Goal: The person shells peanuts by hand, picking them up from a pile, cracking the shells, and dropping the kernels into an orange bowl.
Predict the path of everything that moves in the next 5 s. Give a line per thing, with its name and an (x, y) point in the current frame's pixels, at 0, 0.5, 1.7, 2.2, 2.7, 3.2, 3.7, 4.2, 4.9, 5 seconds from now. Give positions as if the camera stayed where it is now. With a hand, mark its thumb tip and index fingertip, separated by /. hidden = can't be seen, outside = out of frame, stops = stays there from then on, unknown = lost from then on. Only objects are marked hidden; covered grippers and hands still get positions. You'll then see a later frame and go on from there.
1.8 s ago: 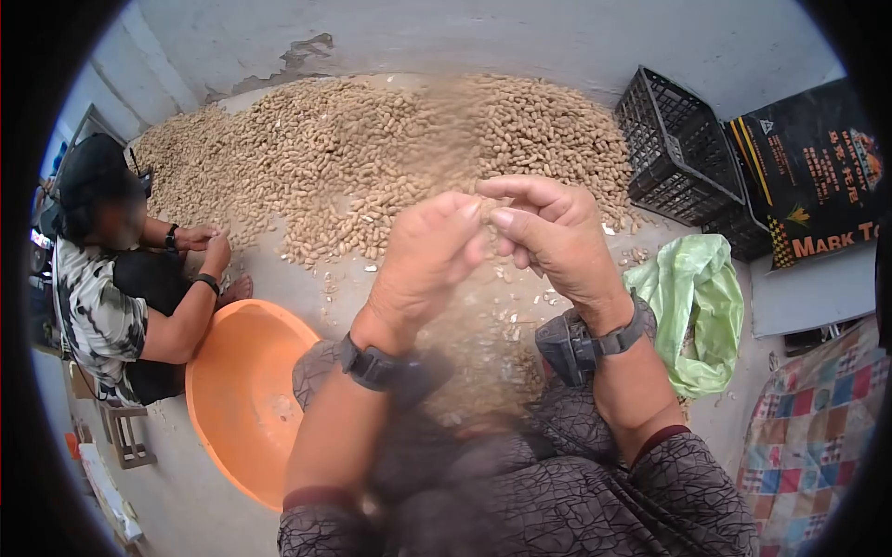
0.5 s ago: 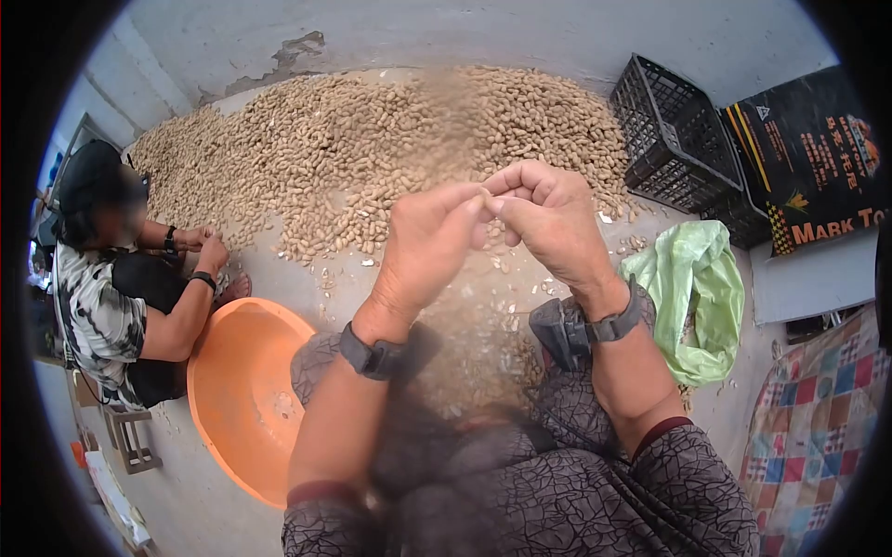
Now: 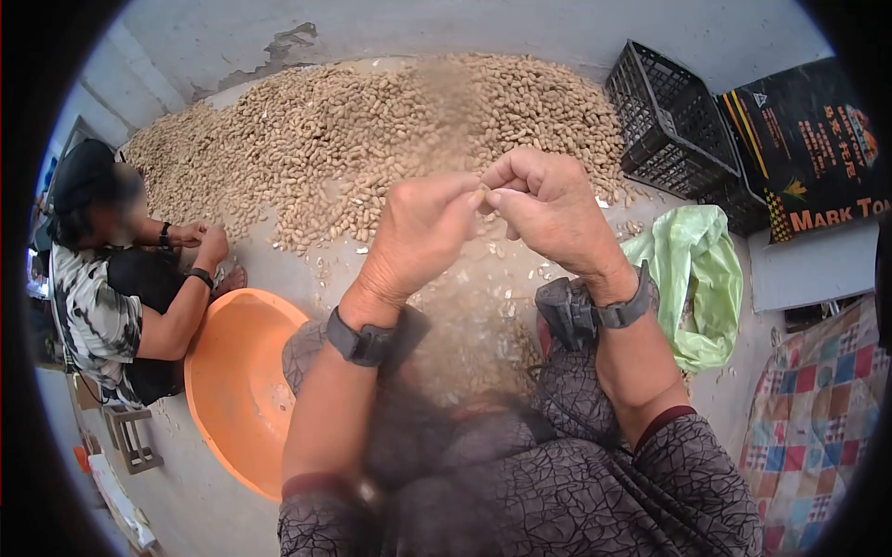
peanut in shell: (484, 188) (487, 177) (475, 172) (478, 185) (464, 175) (469, 170) (470, 183) (459, 174) hidden hidden
left hand: (473, 197)/(487, 191) (480, 185)/(489, 182) (458, 161)/(479, 172) (462, 169)/(477, 176) (462, 159)/(479, 153) (455, 157)/(479, 163) (462, 170)/(481, 175) (443, 166)/(458, 177) (423, 160)/(440, 177) (402, 144)/(431, 167)
right hand: (499, 195)/(491, 193) (499, 183)/(496, 190) (500, 168)/(490, 165) (504, 183)/(494, 176) (485, 164)/(469, 165) (484, 165)/(477, 171) (479, 165)/(477, 177) (470, 185)/(461, 166) (497, 188)/(490, 206) (498, 163)/(484, 193)

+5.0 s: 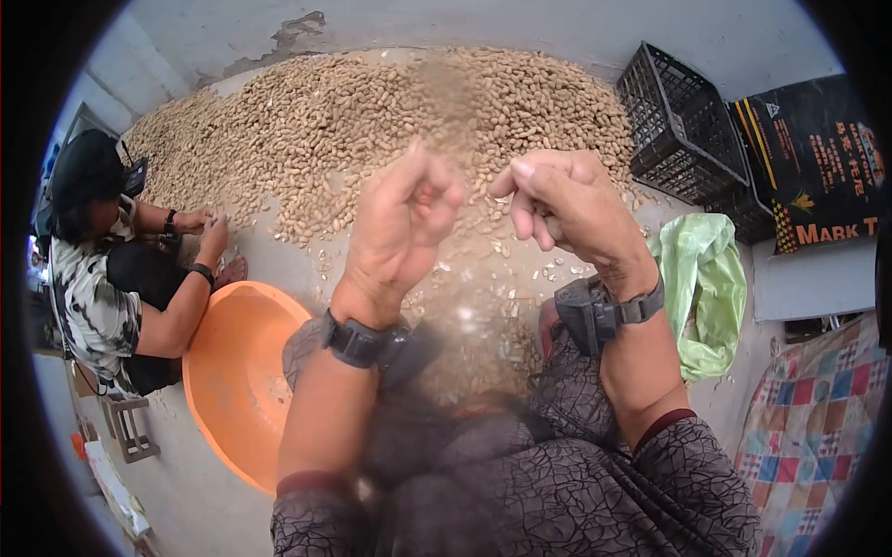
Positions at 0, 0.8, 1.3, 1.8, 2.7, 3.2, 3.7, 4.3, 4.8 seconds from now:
peanut in shell: hidden (487, 176) (483, 176) (479, 177) (477, 186) (469, 177) (460, 196) hidden hidden
handful of unshelled peanuts: (553, 227) (539, 214) (536, 227) hidden hidden hidden hidden hidden hidden
left hand: (415, 144)/(444, 171) (479, 187)/(479, 173) (476, 187)/(472, 167) (470, 187)/(479, 174) (475, 194)/(485, 205) (451, 173)/(467, 178) (440, 181)/(457, 194) (483, 204)/(493, 207) (458, 178)/(476, 174)
right hand: (517, 170)/(499, 200) (506, 153)/(498, 176) (502, 175)/(493, 173) (493, 178)/(486, 175) (486, 188)/(478, 190) (486, 169)/(477, 166) (471, 192)/(463, 192) (483, 182)/(471, 168) (484, 164)/(476, 163)

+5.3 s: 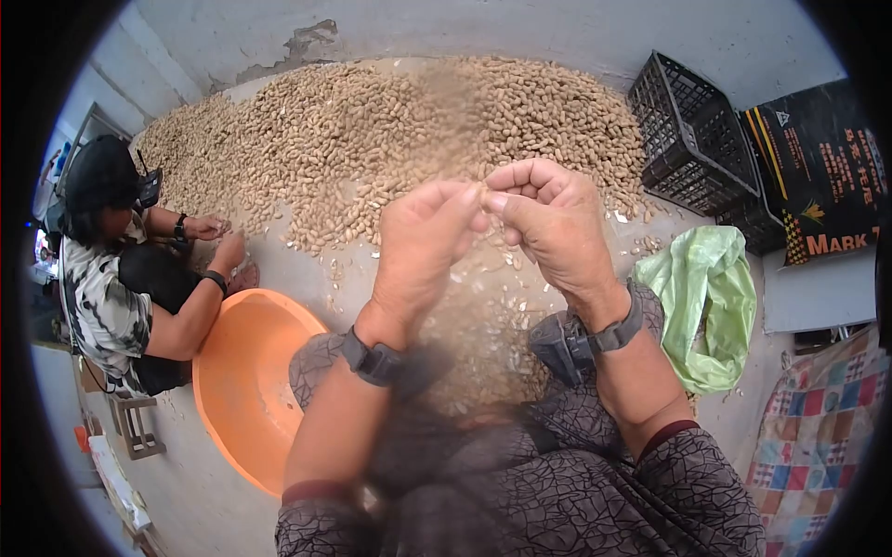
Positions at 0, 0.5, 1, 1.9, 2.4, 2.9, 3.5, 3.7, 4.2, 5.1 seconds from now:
peanut in shell: (484, 194) (487, 205) (485, 221) (485, 206) (472, 192) (476, 196) (480, 224) (480, 226) (489, 244) hidden
left hand: (472, 191)/(481, 193) (478, 206)/(491, 199) (478, 223)/(488, 223) (470, 196)/(482, 203) (456, 180)/(478, 196) (460, 183)/(479, 212) (474, 201)/(487, 228) (473, 215)/(484, 236) (472, 232)/(487, 250) (535, 260)/(543, 255)
right hand: (496, 195)/(493, 187) (500, 200)/(492, 202) (500, 222)/(494, 226) (498, 203)/(496, 204) (512, 195)/(506, 195) (491, 205)/(483, 201) (498, 230)/(498, 228) (499, 231)/(502, 231) (503, 244)/(502, 248) (532, 177)/(508, 219)

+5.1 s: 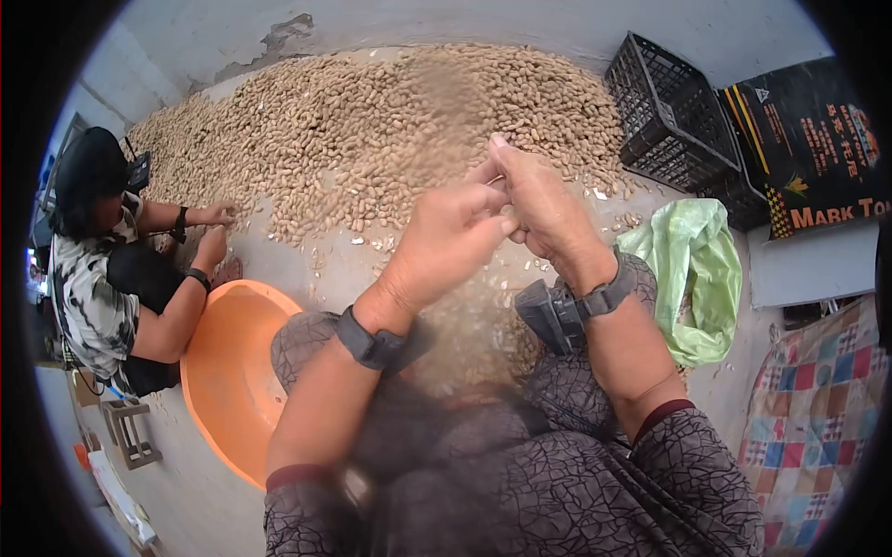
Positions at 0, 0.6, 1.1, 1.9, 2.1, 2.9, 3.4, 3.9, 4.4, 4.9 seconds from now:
peanut in shell: hidden (475, 143) (480, 151) (463, 194) (465, 198) (457, 183) (448, 195) (453, 200) (446, 203) (470, 191)
left hand: (505, 219)/(513, 216) (458, 145)/(471, 153) (468, 158)/(477, 158) (457, 196)/(463, 196) (458, 202)/(464, 202) (456, 187)/(454, 203) (433, 190)/(443, 211) (435, 171)/(448, 199) (429, 171)/(441, 199) (450, 188)/(465, 189)
right hand: (498, 139)/(478, 183) (495, 143)/(485, 137) (495, 143)/(493, 139) (475, 188)/(472, 193) (474, 193)/(474, 198) (464, 183)/(471, 198) (460, 193)/(461, 204) (471, 196)/(473, 208) (465, 194)/(463, 201) (485, 172)/(481, 178)

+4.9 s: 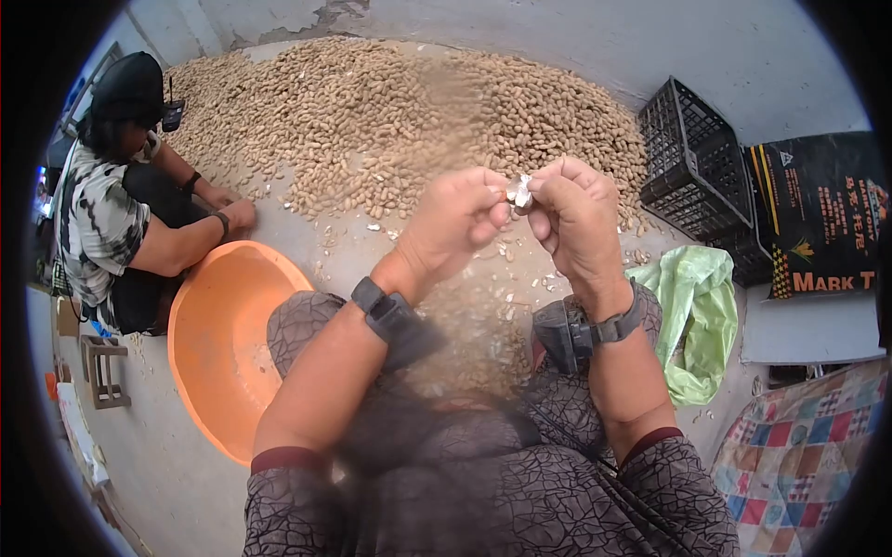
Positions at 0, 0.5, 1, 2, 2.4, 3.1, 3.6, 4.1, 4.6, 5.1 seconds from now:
peanut in shell: (520, 194) (493, 257) hidden hidden hidden hidden hidden hidden hidden hidden
peanut in shell: hidden hidden hidden (503, 152) (507, 153) (521, 166) (540, 166) stops
left hand: (501, 187)/(513, 191) (244, 214)/(250, 240) (310, 229)/(321, 190) (488, 142)/(502, 134) (495, 154)/(501, 142) (518, 156)/(539, 150) (534, 165)/(550, 167) (545, 182)/(558, 190) (540, 169)/(564, 167) (549, 200)/(571, 173)
right hand: (538, 179)/(533, 184) (499, 237)/(502, 252) (518, 165)/(493, 191) (520, 156)/(499, 172) (521, 153)/(516, 146) (520, 175)/(506, 155) (534, 167)/(518, 157) (530, 155)/(524, 160) (527, 163)/(516, 151) (522, 165)/(518, 173)

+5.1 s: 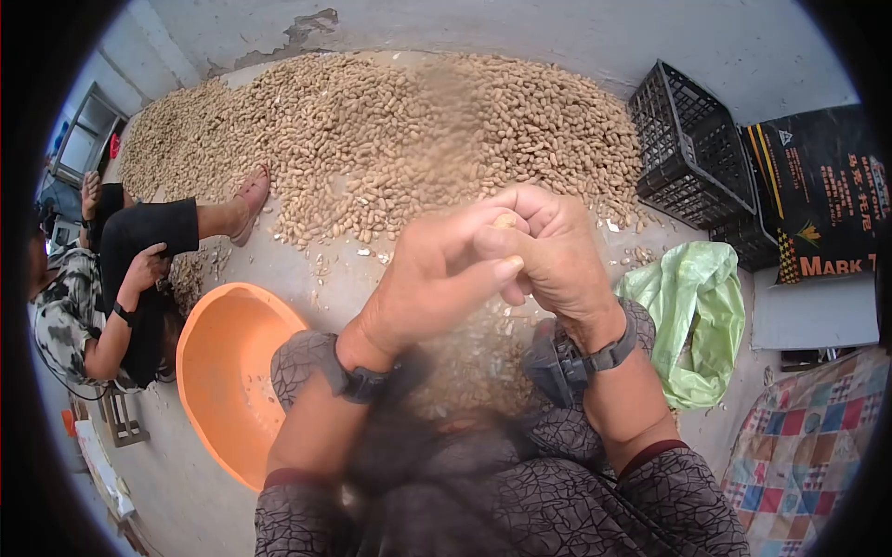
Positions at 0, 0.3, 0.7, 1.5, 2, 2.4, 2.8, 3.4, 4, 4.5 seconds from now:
peanut in shell: (505, 221) (502, 214) (487, 216) (479, 224) (545, 236) (638, 248) (627, 280) hidden hidden hidden
left hand: (511, 263)/(538, 223) (511, 253)/(528, 237) (476, 209)/(501, 217) (470, 227)/(489, 213) (467, 260)/(471, 257) (475, 261)/(481, 258) (500, 257)/(502, 248) (455, 217)/(470, 215) (489, 194)/(498, 197) (490, 182)/(494, 187)
right hand: (476, 226)/(476, 230) (477, 219)/(473, 225) (459, 213)/(459, 200) (485, 227)/(459, 212) (559, 228)/(553, 237) (647, 243)/(645, 251) (630, 280)/(627, 280) (570, 308)/(571, 310) (562, 306)/(563, 313) (573, 306)/(569, 305)

